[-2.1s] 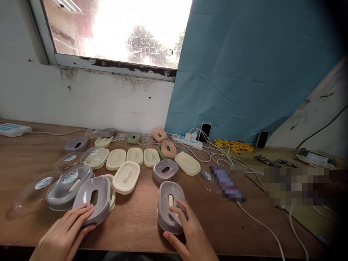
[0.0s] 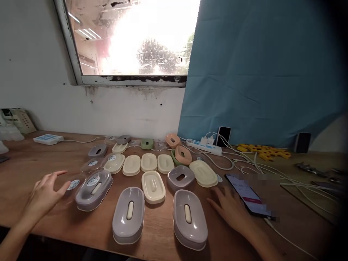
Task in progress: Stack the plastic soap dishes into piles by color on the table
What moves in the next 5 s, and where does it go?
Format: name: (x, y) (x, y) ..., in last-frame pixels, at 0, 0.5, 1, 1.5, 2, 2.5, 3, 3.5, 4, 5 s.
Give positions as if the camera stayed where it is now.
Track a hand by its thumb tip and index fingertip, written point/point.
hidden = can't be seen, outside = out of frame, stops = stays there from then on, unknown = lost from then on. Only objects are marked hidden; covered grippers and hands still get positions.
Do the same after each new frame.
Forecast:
gray slotted soap dish: (129, 214) (129, 214) (130, 214) (128, 208) (129, 204) (129, 206) (132, 212) (132, 210) (175, 227) (216, 216)
gray slotted soap dish: (190, 217) (190, 217) (189, 219) (185, 222) (185, 222) (185, 218) (185, 217) (185, 218) (212, 218) (245, 217)
clear lid with sticker: (68, 189) (99, 199) (132, 209) (131, 203) (131, 199) (130, 200) (134, 206) (132, 204) (175, 221) (215, 209)
clear lid with sticker: (221, 183) (227, 191) (203, 211) (191, 215) (189, 214) (187, 210) (186, 209) (186, 210) (214, 211) (243, 209)
right hand: (213, 197)/(215, 190) (222, 193)/(226, 187) (187, 215)/(193, 201) (174, 245)/(185, 207) (182, 244)/(175, 217) (185, 243)/(175, 214) (178, 236)/(174, 213) (181, 239)/(176, 213) (225, 242)/(210, 214) (191, 204)/(186, 199)

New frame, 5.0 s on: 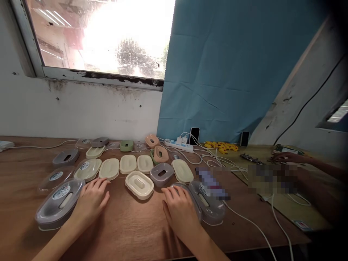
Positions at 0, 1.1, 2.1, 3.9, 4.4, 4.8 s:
gray slotted soap dish: (66, 157) hidden (109, 168) (105, 194) (105, 194) (106, 198)
gray slotted soap dish: (162, 173) (154, 181) (145, 159) (154, 185) stops
clear lid with sticker: (85, 167) (85, 167) (85, 167) hidden (102, 172) (107, 189)
clear lid with sticker: (176, 157) (176, 157) (176, 157) hidden (175, 143) (151, 179)
right hand: (167, 199)/(163, 194) (154, 199)/(152, 188) (148, 169)/(142, 164) unknown

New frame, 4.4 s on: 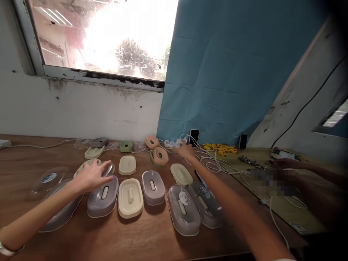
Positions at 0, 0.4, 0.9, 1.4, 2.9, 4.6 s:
gray slotted soap dish: (103, 196) (104, 199) (105, 202) (102, 205) (102, 209) (150, 202)
gray slotted soap dish: (153, 186) (151, 186) (151, 185) (151, 185) (152, 186) (212, 195)
clear lid with sticker: (102, 173) (107, 190) (107, 194) (104, 196) (103, 202) (150, 195)
clear lid with sticker: (175, 145) (151, 181) (151, 180) (151, 181) (151, 181) (212, 190)
left hand: (113, 174)/(109, 160) (119, 182)/(112, 174) (123, 191)/(111, 175) (117, 195)/(103, 179) (116, 203)/(108, 187) (151, 222)/(156, 181)
right hand: (173, 147)/(180, 142) (145, 190)/(150, 172) (142, 188)/(150, 172) (143, 188)/(151, 172) (142, 185)/(149, 173) (222, 206)/(232, 187)

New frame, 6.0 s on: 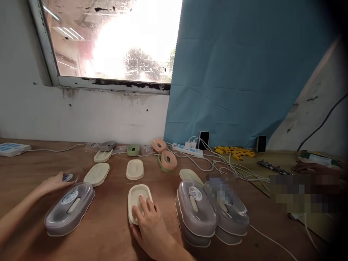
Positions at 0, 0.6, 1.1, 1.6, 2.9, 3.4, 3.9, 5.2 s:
gray soap dish with clear lid: (70, 208) (70, 208) (74, 206) (116, 194) (155, 175) (85, 175) (49, 198) (49, 198)
pink slotted soap dish: (169, 159) (169, 159) (169, 159) (169, 159) (169, 159) (168, 158) (165, 163) (151, 201)
green slotted soap dish: (161, 163) (161, 163) (161, 163) (161, 163) (161, 163) (161, 163) (161, 170) (137, 170)
clear lid with sticker: (67, 178) (124, 201) stops
cream soap dish base: (140, 202) (147, 202) (150, 201) (149, 205) (149, 205) (149, 205) (149, 205) (141, 219)
left hand: (77, 177)/(67, 176) (130, 203)/(124, 188) (80, 207)/(65, 192) (116, 196)/(110, 180) (162, 179)/(152, 168) (98, 171)/(86, 164) unknown
right hand: (131, 225)/(133, 209) (137, 221)/(140, 199) (141, 219)/(142, 198) (138, 232)/(136, 213) (184, 173)/(185, 170) (165, 164)/(167, 160) (166, 175)/(169, 170) (152, 225)/(148, 209)

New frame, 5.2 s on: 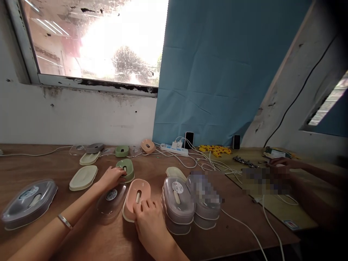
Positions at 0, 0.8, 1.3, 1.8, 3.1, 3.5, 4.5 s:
pink slotted soap dish: (138, 198) (134, 199) (137, 207) (137, 207) (137, 204) (136, 205) (140, 207)
green slotted soap dish: (125, 170) (119, 174) (111, 176) (111, 176) (111, 175) (111, 177) (107, 204)
clear lid with sticker: (111, 202) (111, 202) (94, 214) (94, 176) (108, 172) (109, 174) (104, 197)
clear lid with sticker: (135, 151) (135, 151) (133, 152) hidden (139, 196) (139, 197) (142, 200)
cream soap dish base: (127, 180) (121, 185) (112, 189) (112, 189) hidden hidden hidden
left hand: (124, 178)/(126, 177) (129, 177)/(131, 168) (105, 211)/(105, 187) (103, 194)/(102, 176) (118, 174)/(112, 165) (120, 177)/(112, 167) (114, 215)/(118, 193)
right hand: (138, 220)/(135, 206) (134, 220)/(132, 207) (134, 161)/(133, 157) unknown

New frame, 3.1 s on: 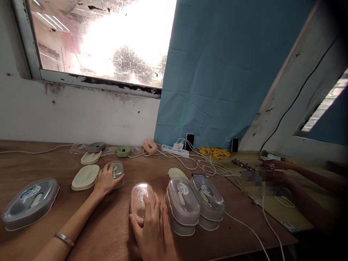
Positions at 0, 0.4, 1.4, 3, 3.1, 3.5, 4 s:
pink slotted soap dish: (142, 204) (142, 205) (146, 208) (141, 202) (136, 200) (116, 206) (113, 207)
green slotted soap dish: (114, 175) (115, 177) (112, 204) (111, 222) (110, 221) (97, 236) (108, 239)
clear lid with sticker: (114, 172) (115, 173) (114, 196) (113, 213) (112, 213) hidden hidden
clear lid with sticker: (142, 196) (143, 197) (145, 201) (143, 193) (138, 191) (117, 197) (114, 197)
left hand: (122, 174)/(115, 165) (123, 177)/(116, 167) (119, 215)/(122, 193) (112, 239)/(107, 206) (113, 237)/(107, 206) (113, 236)/(93, 200) (98, 200)/(107, 192)
right hand: (134, 213)/(145, 196) (133, 216)/(145, 195) (140, 229)/(139, 203) (134, 217)/(141, 193) (127, 218)/(136, 191) (102, 238)/(112, 199) (126, 211)/(130, 191)

